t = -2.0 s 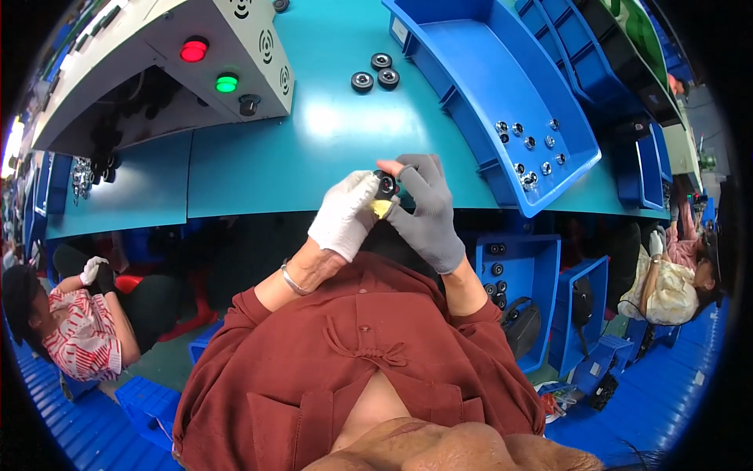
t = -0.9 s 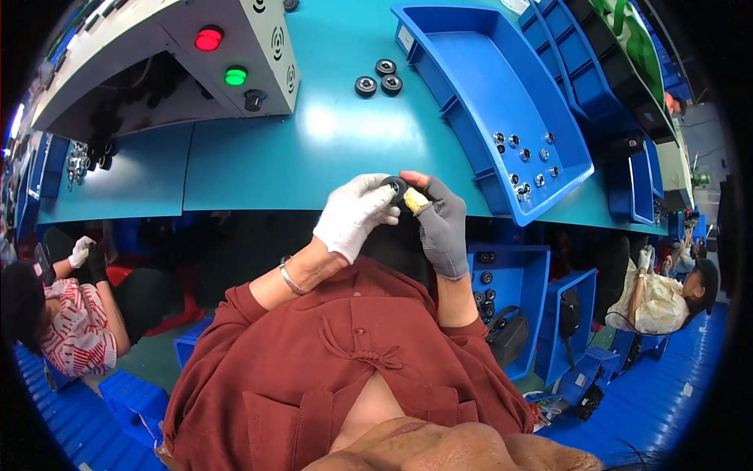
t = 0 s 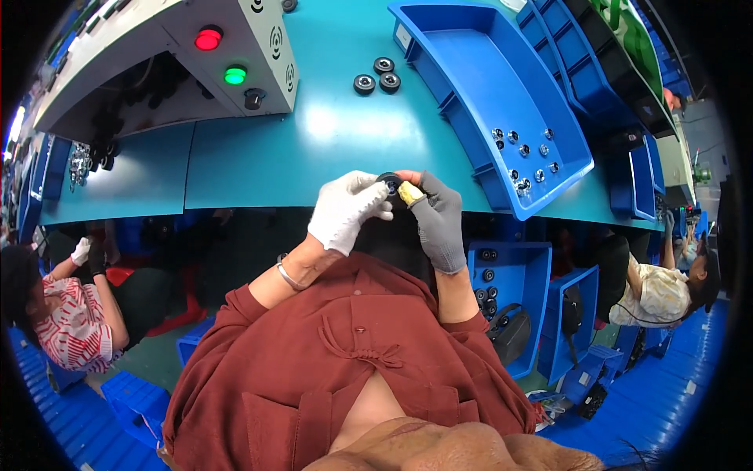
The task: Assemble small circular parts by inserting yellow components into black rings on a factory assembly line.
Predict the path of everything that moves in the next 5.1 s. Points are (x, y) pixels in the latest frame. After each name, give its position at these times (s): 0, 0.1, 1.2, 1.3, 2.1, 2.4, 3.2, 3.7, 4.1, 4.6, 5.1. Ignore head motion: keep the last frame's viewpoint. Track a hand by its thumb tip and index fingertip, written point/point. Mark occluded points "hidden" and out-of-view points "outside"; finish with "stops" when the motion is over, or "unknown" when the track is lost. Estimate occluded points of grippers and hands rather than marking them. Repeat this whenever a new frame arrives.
black toy wheel with chrome hub: (389, 186) (389, 186) (364, 159) (362, 157) (384, 121) stops
black toy wheel with chrome hub: (365, 85) (365, 85) (365, 85) (365, 85) (365, 85) (365, 85) (358, 90) (373, 166) (380, 181) (369, 181) (362, 168)
left hand: (382, 186)/(384, 183) (380, 185)/(384, 184) (369, 159)/(382, 151) (368, 156)/(382, 148) (361, 161)/(359, 144) (360, 161)/(358, 146) (349, 155)/(347, 140) (383, 186)/(377, 145) (392, 199)/(388, 165) (386, 197)/(372, 168) (364, 177)/(366, 163)
right hand: (411, 193)/(396, 178) (410, 194)/(394, 178) (392, 173)/(376, 141) (390, 171)/(373, 139) (393, 134)/(398, 117) (394, 139)/(405, 102) (358, 99)/(348, 80) (376, 179)/(371, 158) (380, 200)/(378, 184) (402, 179)/(384, 173) (384, 167)/(374, 165)

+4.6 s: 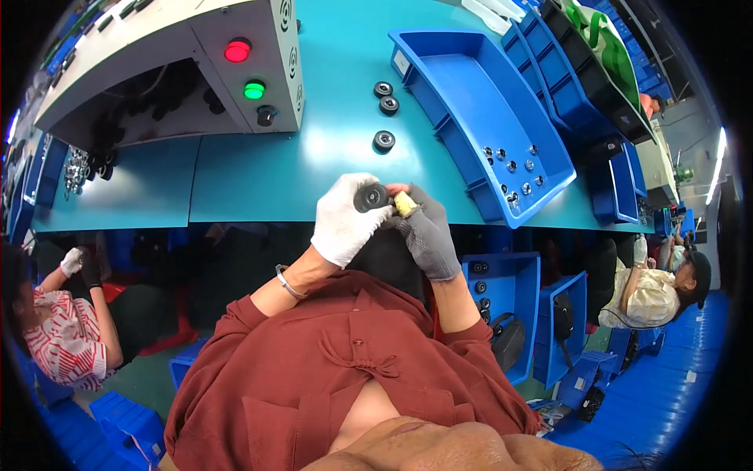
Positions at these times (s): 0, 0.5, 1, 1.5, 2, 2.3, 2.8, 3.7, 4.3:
black toy wheel with chrome hub: (372, 198) (364, 185) (371, 193) (379, 201) (377, 218) (376, 228) (375, 244) (351, 196) (337, 167)
black toy wheel with chrome hub: (389, 105) (389, 105) (394, 145) (399, 196) (397, 212) (414, 203) (401, 223) (414, 192) (396, 205)
left hand: (387, 213)/(374, 185) (366, 194)/(368, 181) (348, 169)/(348, 155) (403, 216)/(405, 183) (405, 230)/(405, 197) (393, 208)/(393, 185) (385, 207)/(405, 216) (354, 169)/(351, 143) (397, 208)/(397, 198)
right hand: (403, 195)/(385, 190) (386, 184)/(376, 182) (388, 115)/(388, 101) (390, 215)/(389, 195) (393, 226)/(393, 209) (400, 221)/(410, 181) (399, 234)/(406, 210) (407, 204)/(417, 179) (412, 222)/(408, 197)

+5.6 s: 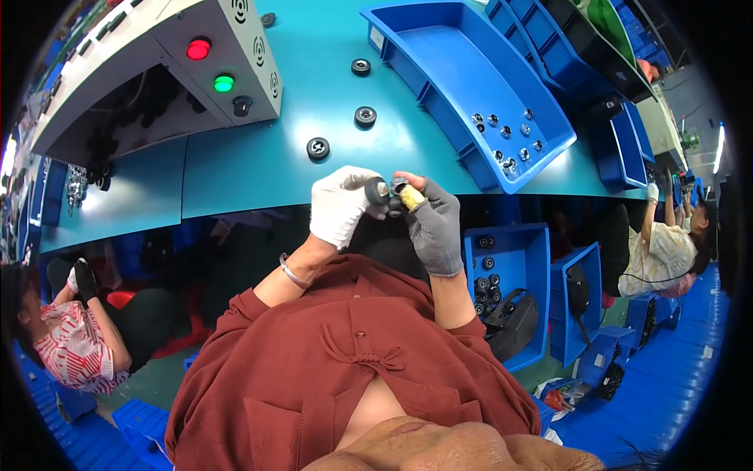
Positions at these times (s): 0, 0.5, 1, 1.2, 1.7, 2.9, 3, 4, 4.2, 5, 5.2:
black toy wheel with chrome hub: (378, 191) (379, 209) (377, 207) (377, 206) (395, 177) (378, 202) (378, 207) (369, 225) stops
left hand: (384, 186)/(379, 180) (379, 213)/(386, 188) (377, 217)/(378, 195) (381, 218)/(381, 192) (397, 183)/(395, 167) (385, 210)/(379, 200) (383, 214)/(378, 204) (371, 230)/(370, 220) stops
right hand: (407, 191)/(395, 176) (399, 213)/(393, 197) (386, 221)/(387, 195) (391, 217)/(392, 194) (398, 187)/(401, 175) (394, 208)/(392, 194) (393, 211)/(391, 198) (384, 231)/(383, 219) (383, 234)/(382, 222) stops

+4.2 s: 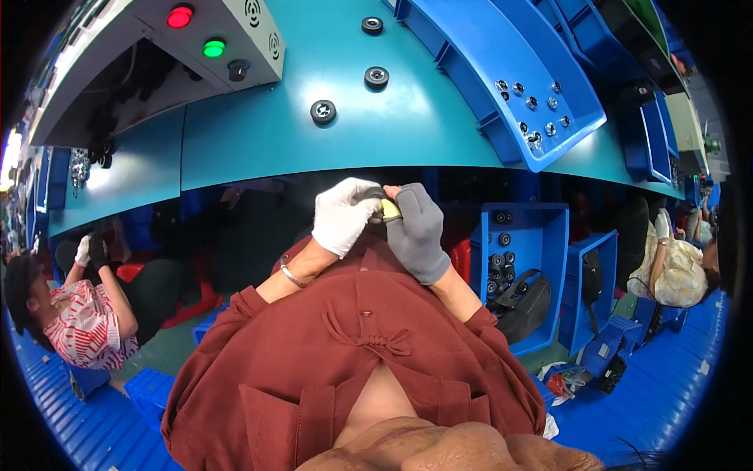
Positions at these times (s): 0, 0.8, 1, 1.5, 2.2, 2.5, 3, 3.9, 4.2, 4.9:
black toy wheel with chrome hub: (374, 197) (378, 193) (379, 193) (380, 195) (384, 196) (384, 195) (382, 200) (391, 203) stops
left hand: (377, 201)/(379, 189) (376, 195)/(380, 187) (377, 195)/(381, 187) (380, 196)/(380, 189) (375, 197)/(383, 192) (376, 194)/(384, 194) (381, 198)/(383, 196) (388, 208)/(386, 207) (387, 209)/(389, 207) (384, 204)/(393, 195)
right hand: (394, 204)/(393, 192) (394, 201)/(387, 184) (397, 202)/(388, 187) (398, 204)/(388, 185) (400, 199)/(389, 188) (399, 201)/(391, 190) (401, 210)/(393, 191) (404, 203)/(392, 197) (410, 200)/(392, 200) (401, 218)/(399, 201)

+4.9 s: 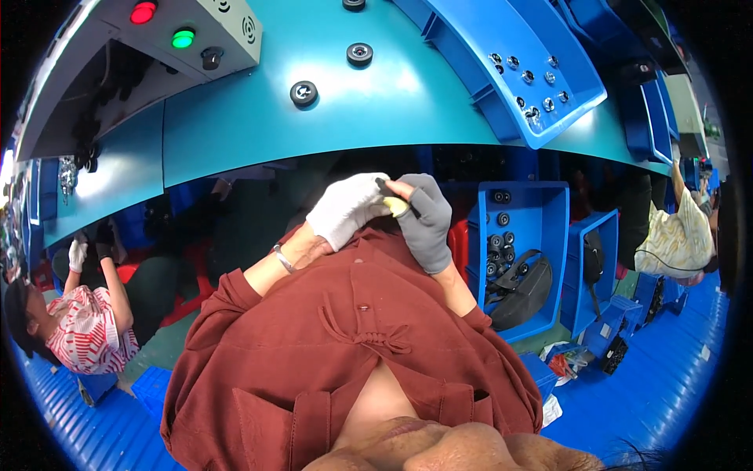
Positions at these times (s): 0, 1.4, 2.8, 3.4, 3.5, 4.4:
black toy wheel with chrome hub: (384, 188) (394, 197) (386, 193) (318, 120) (310, 109) hidden
black toy wheel with chrome hub: (354, 4) (354, 4) (354, 4) (354, 4) (354, 4) (418, 100)
left hand: (375, 185)/(385, 176) (388, 196)/(391, 201) (395, 208)/(389, 174) (335, 130)/(316, 99) (328, 121)/(310, 88) (362, 128)/(369, 128)
right hand: (394, 200)/(391, 182) (389, 207)/(388, 183) (405, 191)/(392, 186) (389, 29)/(372, 8) (373, 11)/outside (445, 90)/(410, 83)

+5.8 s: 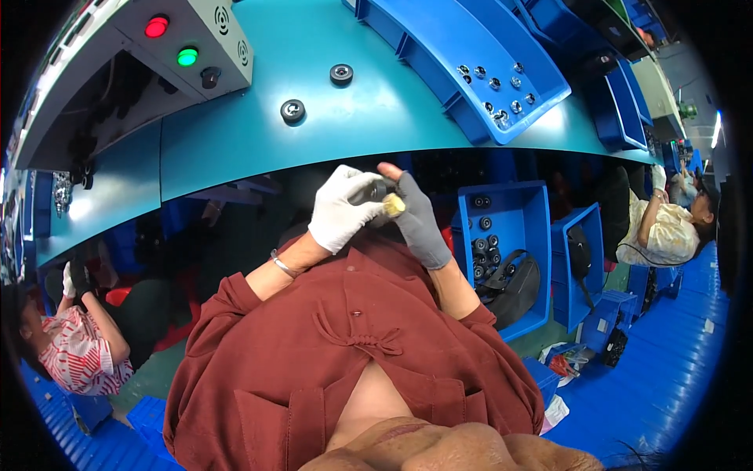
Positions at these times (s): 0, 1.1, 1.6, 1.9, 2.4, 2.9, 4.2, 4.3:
black toy wheel with chrome hub: (382, 188) (400, 205) (400, 208) (396, 205) (395, 202) (393, 207) stops
left hand: (380, 206)/(381, 179) (386, 205)/(391, 216) (392, 204)/(396, 217) (389, 200)/(392, 213) (385, 199)/(395, 215) (383, 201)/(388, 222) (388, 202)/(385, 214) (388, 202)/(386, 214)
right hand: (384, 198)/(380, 172) (412, 214)/(391, 186) (395, 217)/(390, 196) (392, 215)/(401, 192) (405, 207)/(397, 184) (407, 208)/(396, 197) (403, 217)/(392, 198) (402, 218)/(393, 199)

